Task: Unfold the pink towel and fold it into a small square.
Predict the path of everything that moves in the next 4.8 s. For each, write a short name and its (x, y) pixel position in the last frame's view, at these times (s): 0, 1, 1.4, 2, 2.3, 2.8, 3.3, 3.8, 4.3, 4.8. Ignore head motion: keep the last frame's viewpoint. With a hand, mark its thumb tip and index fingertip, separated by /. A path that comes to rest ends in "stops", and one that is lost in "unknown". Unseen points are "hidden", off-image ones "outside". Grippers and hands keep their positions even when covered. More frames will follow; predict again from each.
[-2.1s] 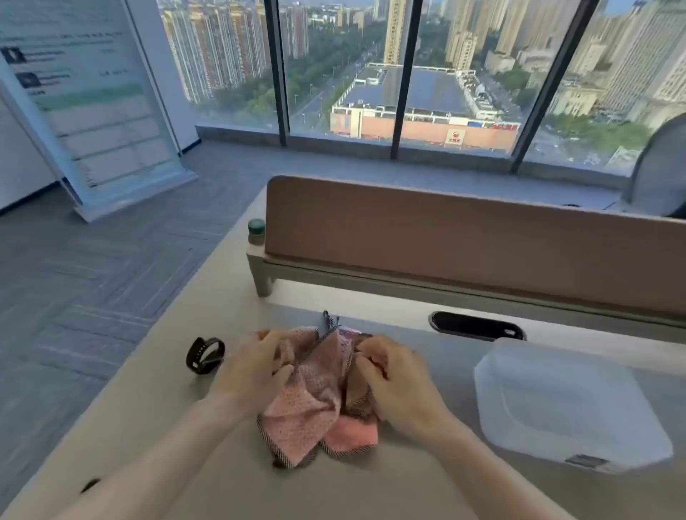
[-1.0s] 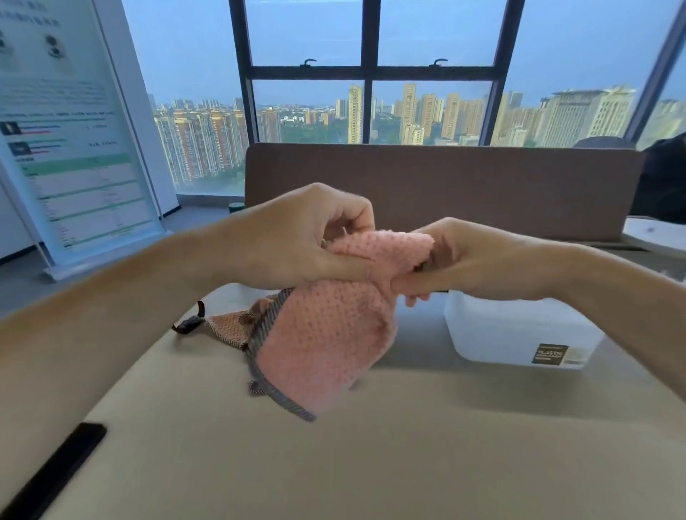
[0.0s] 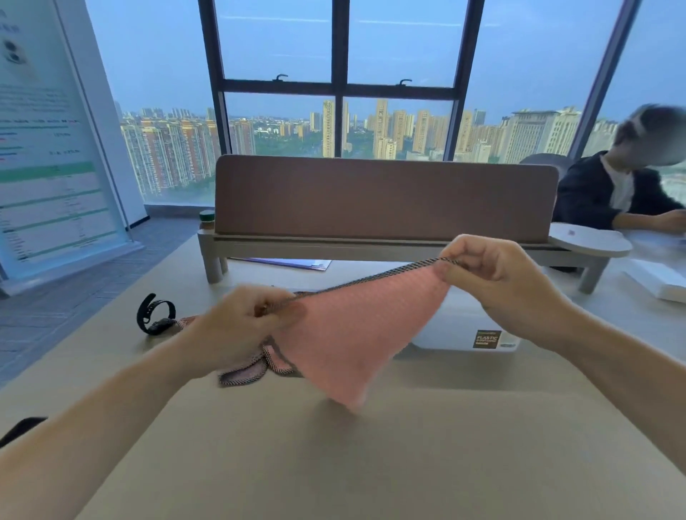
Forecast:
pink towel: (354, 327) (365, 473) (371, 465) (370, 461) (378, 470) (379, 455) (382, 446) (383, 426) (378, 415) (377, 411)
left hand: (304, 306)/(299, 334) (345, 397)/(343, 362) (349, 412)/(327, 364) (351, 480)/(333, 400) outside/(308, 515) (282, 506)/(294, 511) (304, 484)/(303, 479) (313, 395)/(309, 401) (310, 384)/(304, 386) (318, 370)/(313, 376)
right hand: (434, 270)/(437, 278) (369, 401)/(375, 364) (379, 426)/(392, 374) (399, 475)/(400, 406) outside/(450, 506) outside/(461, 518) (481, 506)/(474, 501) (465, 398)/(464, 386) (437, 378)/(440, 374) (441, 374)/(443, 374)

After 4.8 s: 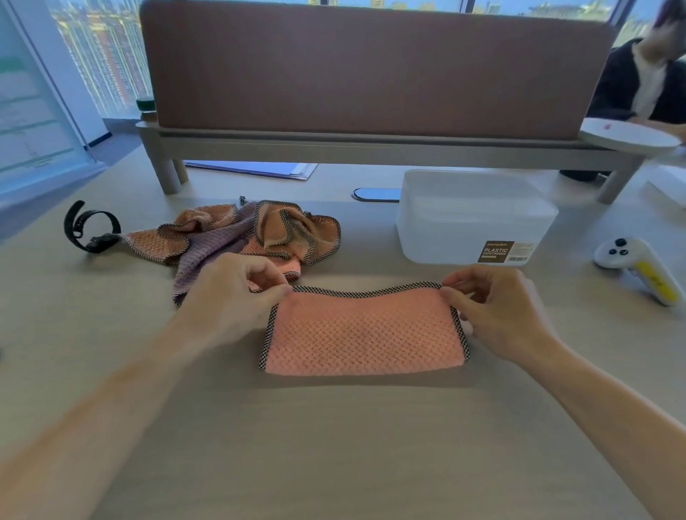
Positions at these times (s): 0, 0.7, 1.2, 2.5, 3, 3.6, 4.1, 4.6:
pink towel: (364, 332) (363, 333) (352, 334) (410, 334) (414, 343) (428, 336) (407, 335) (442, 324)
left hand: (292, 288)/(286, 295) (360, 330)/(355, 284) (309, 317)/(291, 311) (418, 260)/(417, 259) (451, 283)/(434, 283) (428, 344)/(416, 290) (394, 318)/(387, 268) (271, 274)/(270, 261)
right hand: (441, 291)/(444, 290) (368, 331)/(379, 287) (386, 332)/(413, 284) (425, 263)/(408, 298) (446, 329)/(448, 336) (457, 310)/(468, 280) (423, 319)/(432, 269) (453, 325)/(436, 277)

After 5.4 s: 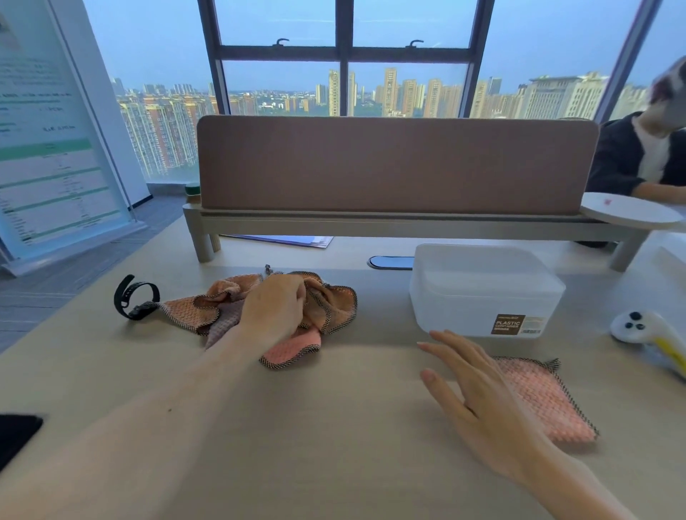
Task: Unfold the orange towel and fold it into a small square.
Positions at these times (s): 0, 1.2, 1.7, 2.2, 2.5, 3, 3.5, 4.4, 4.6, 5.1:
orange towel: (324, 302) (335, 312) (338, 398) (341, 514) (349, 485) (347, 489) (344, 493) (345, 418) (344, 411) (344, 419)
left hand: (297, 293)/(302, 300) (280, 252)/(284, 254) unknown
right hand: (429, 375)/(418, 342) (424, 297)/(428, 307) unknown

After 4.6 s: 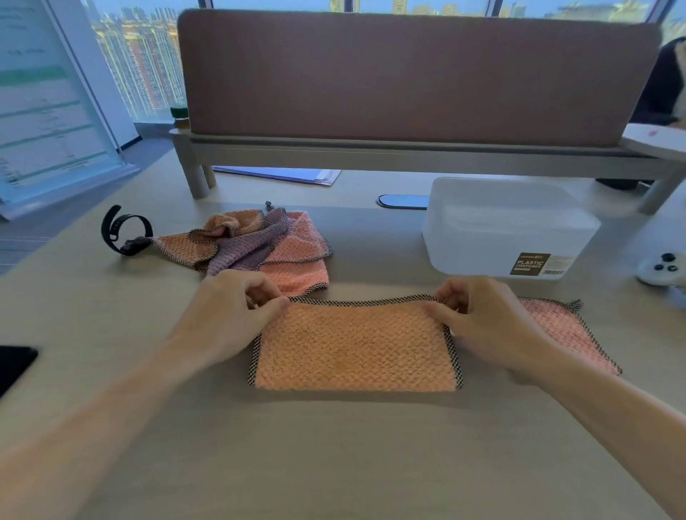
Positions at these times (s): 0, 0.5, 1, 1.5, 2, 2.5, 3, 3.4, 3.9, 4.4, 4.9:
orange towel: (355, 346) (354, 355) (347, 356) (336, 352) (415, 369) (422, 370) (419, 363) (429, 370) (412, 358) (408, 361) (495, 328)
left hand: (288, 301)/(281, 309) (358, 336)/(363, 292) (299, 330)/(284, 307) (307, 299)/(289, 290) (405, 279)/(407, 278) (445, 307)/(423, 318) (421, 308)/(416, 309) (424, 306)/(424, 289) (387, 335)/(372, 294) (411, 320)/(394, 289) (435, 288)/(470, 269)
right hand: (422, 304)/(431, 310) (354, 327)/(354, 291) (389, 354)/(424, 293) (316, 366)/(343, 305) (423, 304)/(396, 303) (434, 340)/(441, 376) (440, 354)/(443, 350) (440, 351)/(461, 323) (410, 349)/(427, 300) (412, 349)/(425, 301) (461, 290)/(473, 260)

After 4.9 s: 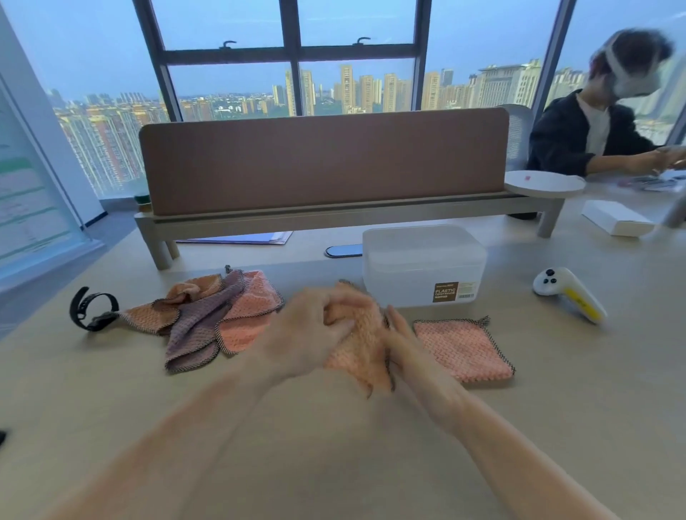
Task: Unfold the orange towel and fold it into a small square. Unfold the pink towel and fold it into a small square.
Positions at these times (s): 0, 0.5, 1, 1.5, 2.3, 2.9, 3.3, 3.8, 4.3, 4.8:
orange towel: (361, 343) (453, 308) (469, 336) (466, 346) (452, 345) stops
pink towel: (250, 311) (250, 311) (250, 311) (250, 311) (250, 311) (248, 312) (232, 281) (265, 344) (272, 393) (290, 439)
left hand: (351, 322)/(374, 304) (445, 318)/(442, 287) (467, 335)/(454, 308) (455, 340)/(438, 314) (303, 307)/(296, 289) (236, 318)/(236, 310) (263, 232)/(276, 239) (235, 284)/(229, 291) (202, 439)/(204, 442) (282, 377)/(277, 337)
right hand: (370, 321)/(387, 295) (474, 292)/(489, 255) (471, 324)/(479, 291) (472, 329)/(478, 291) (465, 336)/(465, 305) (357, 310)/(352, 284) (284, 275)/(297, 229) (345, 260)/(340, 278) (368, 429)/(342, 416) (283, 391)/(300, 339)

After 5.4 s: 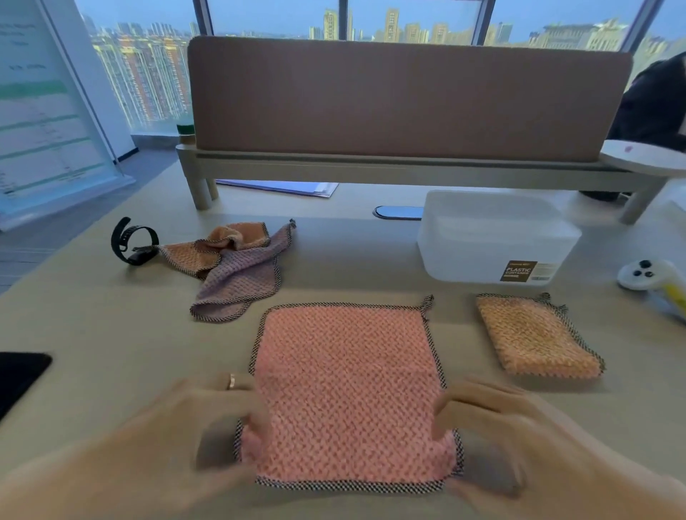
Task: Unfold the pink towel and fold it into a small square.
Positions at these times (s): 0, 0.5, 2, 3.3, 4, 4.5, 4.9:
pink towel: (345, 390) (346, 375) (354, 339) (380, 346) (403, 339) (389, 339) (378, 340)

